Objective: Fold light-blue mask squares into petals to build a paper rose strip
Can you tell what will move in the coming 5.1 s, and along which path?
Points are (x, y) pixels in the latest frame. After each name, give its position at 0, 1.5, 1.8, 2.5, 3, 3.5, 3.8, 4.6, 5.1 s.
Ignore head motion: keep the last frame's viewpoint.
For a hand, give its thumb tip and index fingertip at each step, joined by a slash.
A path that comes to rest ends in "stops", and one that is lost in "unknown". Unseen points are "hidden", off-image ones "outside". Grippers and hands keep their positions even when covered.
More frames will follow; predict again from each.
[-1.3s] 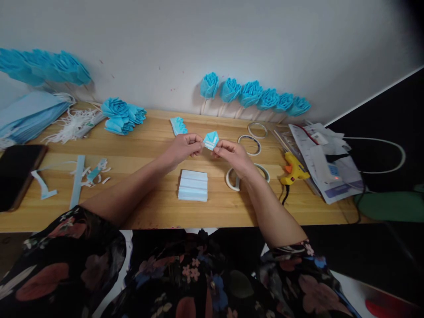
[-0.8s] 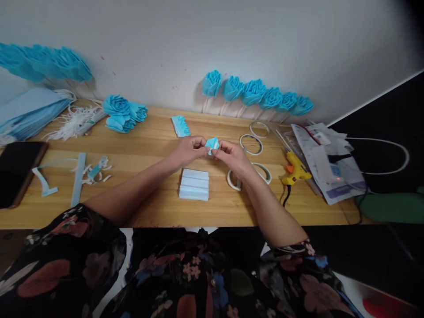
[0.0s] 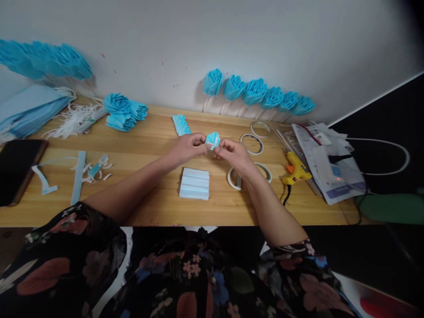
folded light-blue mask petal: (213, 140) (210, 145) (210, 146) (213, 136) (213, 137) (213, 139) (213, 140) (216, 132) (210, 136)
left hand: (210, 147)/(205, 150) (210, 151)/(205, 152) (208, 150)/(205, 152) (207, 134)/(201, 139) (209, 145)/(209, 145) (208, 146)/(208, 146) (207, 145)/(208, 146) (190, 127)/(190, 130) (108, 159)/(104, 166)
right hand: (212, 149)/(219, 154) (212, 150)/(217, 154) (214, 150)/(215, 156) (215, 144)/(217, 147) (214, 146)/(215, 150) (213, 147)/(212, 150) (214, 148)/(213, 150) (220, 140)/(220, 144) (213, 144)/(215, 148)

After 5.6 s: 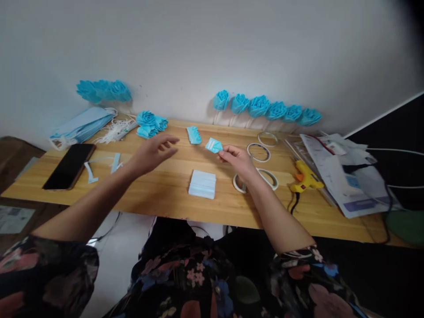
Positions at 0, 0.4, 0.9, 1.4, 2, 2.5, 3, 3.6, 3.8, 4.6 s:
left hand: (176, 149)/(178, 144) (215, 143)/(212, 147) (217, 152)/(211, 154) (213, 143)/(211, 143) (214, 150)/(215, 149) (214, 150)/(215, 153) (213, 150)/(214, 154) (164, 150)/(160, 153) (137, 166)/(129, 169) (213, 146)/(208, 151)
right hand: (217, 151)/(219, 156) (220, 149)/(220, 154) (221, 150)/(219, 152) (223, 148)/(222, 152) (220, 152)/(217, 153) (219, 152)/(216, 154) (219, 153)/(215, 155) (225, 146)/(224, 150) (223, 147)/(222, 151) (221, 149)/(218, 153)

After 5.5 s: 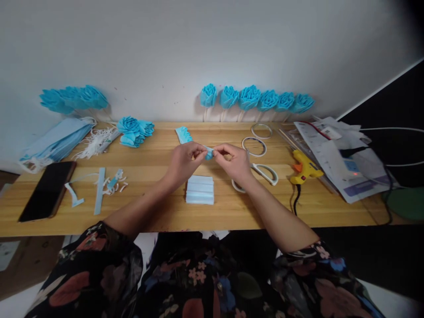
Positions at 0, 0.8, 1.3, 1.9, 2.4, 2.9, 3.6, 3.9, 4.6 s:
folded light-blue mask petal: (209, 154) (208, 155) (207, 155) (210, 150) (208, 156) (204, 163) (197, 124) (181, 125) (180, 120)
left hand: (205, 153)/(207, 155) (205, 154)/(207, 155) (204, 154)/(208, 156) (146, 161)/(146, 164) (130, 176)/(128, 161) (201, 157)/(201, 161) (167, 133)/(168, 131) (166, 136)/(165, 133) (175, 135)/(178, 131)
right hand: (214, 153)/(211, 155) (212, 154)/(209, 158) (213, 154)/(209, 158) (216, 149)/(214, 151) (211, 152)/(211, 151) (205, 158)/(202, 151) (199, 121)/(203, 124) (183, 123)/(186, 124) (181, 117)/(186, 118)

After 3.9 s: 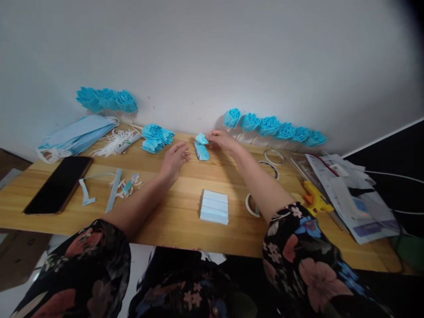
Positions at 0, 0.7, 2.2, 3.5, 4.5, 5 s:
strip of joined light-blue petals: (202, 151) (204, 148) (212, 157) (211, 154) (215, 160) (215, 160)
left hand: (188, 147)/(187, 144) (197, 148)/(198, 144) (212, 162)/(209, 169) (212, 164)/(212, 163) (215, 168)/(208, 176) (215, 169)/(208, 176)
right hand: (204, 137)/(206, 139) (207, 133)/(210, 134) (217, 169)/(217, 165) (224, 158)/(220, 162) (219, 168)/(222, 173) (218, 168)/(221, 173)

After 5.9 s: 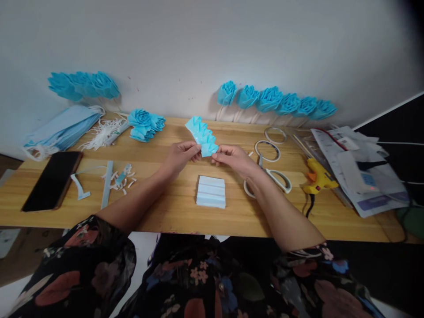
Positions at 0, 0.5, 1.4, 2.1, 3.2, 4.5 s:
strip of joined light-blue petals: (203, 137) (203, 136) (207, 140) (208, 144) (197, 141) (206, 140)
left hand: (204, 146)/(201, 154) (207, 153)/(205, 152) (208, 158)/(208, 153) (210, 152)/(202, 160) (197, 148)/(194, 156) (190, 198)/(191, 202)
right hand: (210, 155)/(214, 160) (210, 155)/(215, 161) (213, 150)/(217, 155) (210, 153)/(217, 157) (232, 131)/(228, 135) (271, 188)/(264, 179)

